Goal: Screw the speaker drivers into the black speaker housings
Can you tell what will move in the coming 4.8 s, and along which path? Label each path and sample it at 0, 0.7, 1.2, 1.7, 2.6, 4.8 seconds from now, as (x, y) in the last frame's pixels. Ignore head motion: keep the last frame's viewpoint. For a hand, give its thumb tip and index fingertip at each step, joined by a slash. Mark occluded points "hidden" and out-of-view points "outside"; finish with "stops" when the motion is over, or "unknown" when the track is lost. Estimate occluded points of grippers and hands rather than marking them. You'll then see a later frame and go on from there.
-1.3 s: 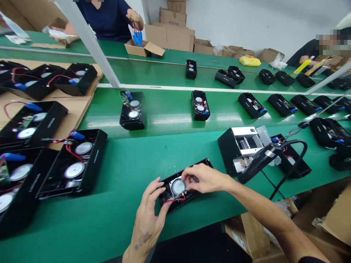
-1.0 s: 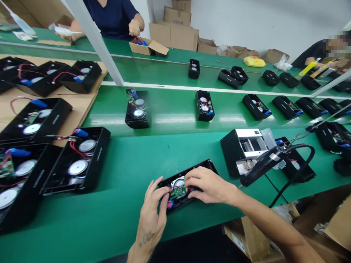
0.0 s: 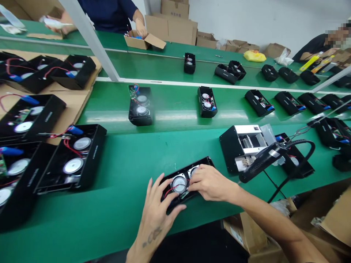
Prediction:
black speaker housing with two drivers: (185, 183) (188, 183) (190, 172) (191, 171) (188, 181) (210, 180)
black corded electric screwdriver: (260, 163) (260, 163) (260, 163) (260, 163) (265, 176) hidden
left hand: (180, 200)/(178, 194) (179, 200)/(187, 193) (183, 189)/(172, 188) (182, 190)/(179, 189) (178, 193)/(178, 195) (198, 195)/(205, 189)
right hand: (194, 188)/(187, 193) (197, 199)/(192, 201) (186, 185)/(177, 177) (184, 187)/(178, 182) (247, 177)/(248, 171) unknown

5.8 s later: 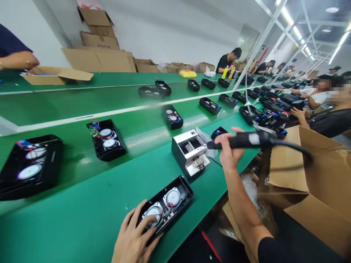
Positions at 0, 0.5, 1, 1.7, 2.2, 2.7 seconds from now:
black corded electric screwdriver: (241, 141) (228, 155) (213, 152) (209, 183) (216, 179) (223, 176)
right hand: (224, 134)/(231, 130) (212, 154)/(218, 151) (199, 157)/(204, 151) (184, 194)/(189, 179) unknown

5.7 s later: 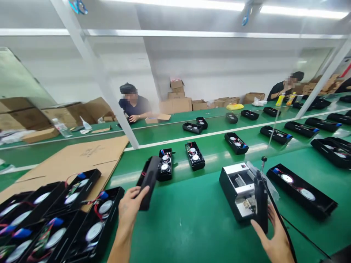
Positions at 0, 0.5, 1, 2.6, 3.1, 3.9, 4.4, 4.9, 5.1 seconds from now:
black speaker housing with two drivers: (148, 183) (168, 176) stops
black speaker housing with two drivers: (195, 156) (195, 156) (206, 178) (211, 259) (208, 254) (204, 252) (206, 251) (206, 239) (206, 239)
black speaker housing with two drivers: (165, 164) (165, 164) (165, 164) (179, 166) (170, 190) outside stops

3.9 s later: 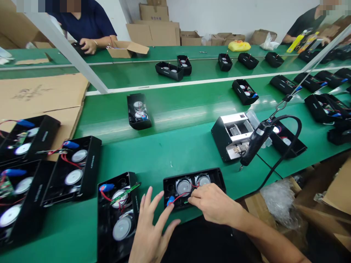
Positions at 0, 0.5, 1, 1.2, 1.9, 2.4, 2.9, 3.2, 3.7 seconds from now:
black speaker housing with two drivers: (194, 189) (195, 186) (194, 174) (195, 174) (195, 175) (196, 174) (194, 183) (200, 178) (204, 179)
black corded electric screwdriver: (256, 143) (256, 143) (256, 143) (256, 143) (256, 143) (256, 143) (256, 141) (268, 152) (315, 195)
left hand: (170, 214)/(174, 205) (182, 201)/(187, 192) (187, 190)/(179, 186) (187, 191)/(179, 186) (186, 189)/(178, 185) (187, 189)/(178, 184) (186, 195)/(186, 197) (190, 189)/(191, 191) (222, 209)/(225, 206)
right hand: (200, 204)/(193, 206) (197, 201)/(193, 201) (191, 186)/(186, 181) (190, 187)/(185, 181) (189, 186)/(184, 179) (189, 187)/(184, 180) (250, 145)/(257, 138) (253, 151)/(256, 148) (285, 196)/(285, 183)

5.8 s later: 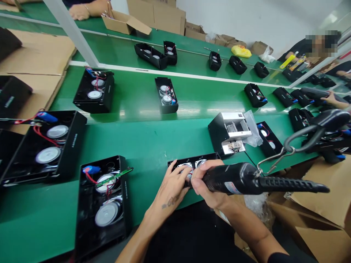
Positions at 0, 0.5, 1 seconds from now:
left hand: (187, 183)/(196, 171) (186, 185)/(196, 175) (184, 181)/(190, 174)

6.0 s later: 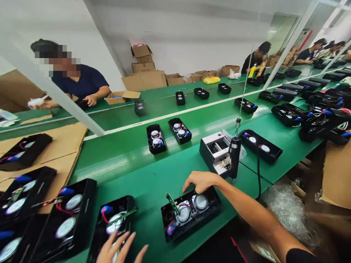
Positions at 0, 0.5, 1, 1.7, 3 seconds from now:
black speaker housing with two drivers: (191, 212) (188, 208) (192, 209) (192, 204) (193, 207)
black corded electric screwdriver: (234, 157) (234, 157) (234, 157) (234, 157) (242, 158)
right hand: (195, 191)/(182, 195) (188, 209)/(184, 215) (197, 220)/(197, 223) (196, 217)/(191, 217) (234, 163)/(242, 157)

